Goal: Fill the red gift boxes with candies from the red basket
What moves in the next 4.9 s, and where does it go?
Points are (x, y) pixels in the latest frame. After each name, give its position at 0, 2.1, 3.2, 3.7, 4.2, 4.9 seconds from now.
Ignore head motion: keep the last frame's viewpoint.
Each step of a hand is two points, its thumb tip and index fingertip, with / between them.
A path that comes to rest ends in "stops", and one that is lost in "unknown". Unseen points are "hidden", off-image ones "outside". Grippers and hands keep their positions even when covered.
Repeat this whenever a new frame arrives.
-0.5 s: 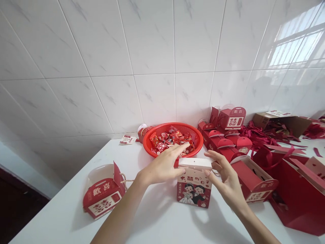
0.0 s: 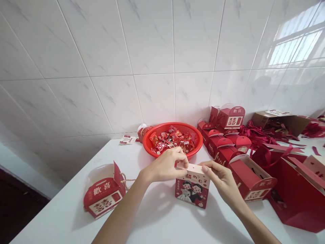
gift bag with cartoon wedding couple: (192, 187) (288, 202) stops
red double-happiness gift box with tan rope handles: (104, 193) (104, 193) (169, 189) (188, 199) stops
left hand: (182, 170)/(185, 171) (125, 164)/(123, 159) (170, 179)/(171, 170) (187, 223)/(183, 177) (170, 144)/(172, 144) (167, 143)/(166, 140)
right hand: (202, 166)/(200, 173) (230, 193)/(227, 188) (189, 185)/(189, 192) (195, 197)/(191, 167) (195, 209)/(190, 171) (194, 203)/(190, 171)

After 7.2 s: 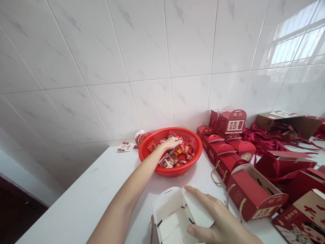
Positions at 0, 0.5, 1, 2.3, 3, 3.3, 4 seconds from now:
red double-happiness gift box with tan rope handles: (178, 220) (178, 219) (179, 218) (189, 204) stops
handful of wrapped candies: hidden hidden (177, 135) (188, 202) (184, 202) stops
left hand: (181, 142)/(177, 145) (187, 151)/(175, 149) (185, 132)/(182, 135) (177, 199)/(184, 214) (199, 139)/(198, 141) (198, 139)/(197, 140) (188, 175)/(194, 164)
right hand: (188, 231)/(185, 189) (189, 229)/(185, 188) (190, 230)/(186, 188) (201, 192)/(198, 171) stops

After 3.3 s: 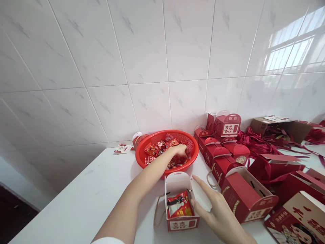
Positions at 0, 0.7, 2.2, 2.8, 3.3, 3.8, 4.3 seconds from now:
red double-happiness gift box with tan rope handles: (181, 206) (182, 206) (173, 213) (174, 217) (176, 216) (191, 241) outside
left hand: (194, 142)/(193, 143) (183, 177)/(189, 167) (172, 182)/(174, 182) (171, 197)/(176, 190) (173, 216)/(175, 206) outside/(195, 226) outside/(270, 239)
right hand: (194, 198)/(190, 176) (195, 198)/(191, 175) (183, 217)/(180, 209) (182, 210)/(180, 203) (186, 197)/(183, 187) (206, 214)/(205, 213) outside

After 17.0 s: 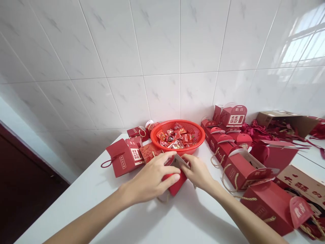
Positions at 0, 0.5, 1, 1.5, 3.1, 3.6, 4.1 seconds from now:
red gift box with round gold emblem: (175, 176) (179, 181) (181, 180) (182, 178) hidden (182, 172) (181, 172)
left hand: (177, 172)/(180, 175) (177, 161)/(167, 167) (173, 198)/(172, 159) (174, 188)/(178, 156) (177, 153)/(181, 144) (179, 145)/(185, 140) (182, 140)/(185, 128)
right hand: (177, 163)/(180, 166) (185, 163)/(186, 178) (191, 159)/(187, 161) (195, 178)/(194, 154) unknown

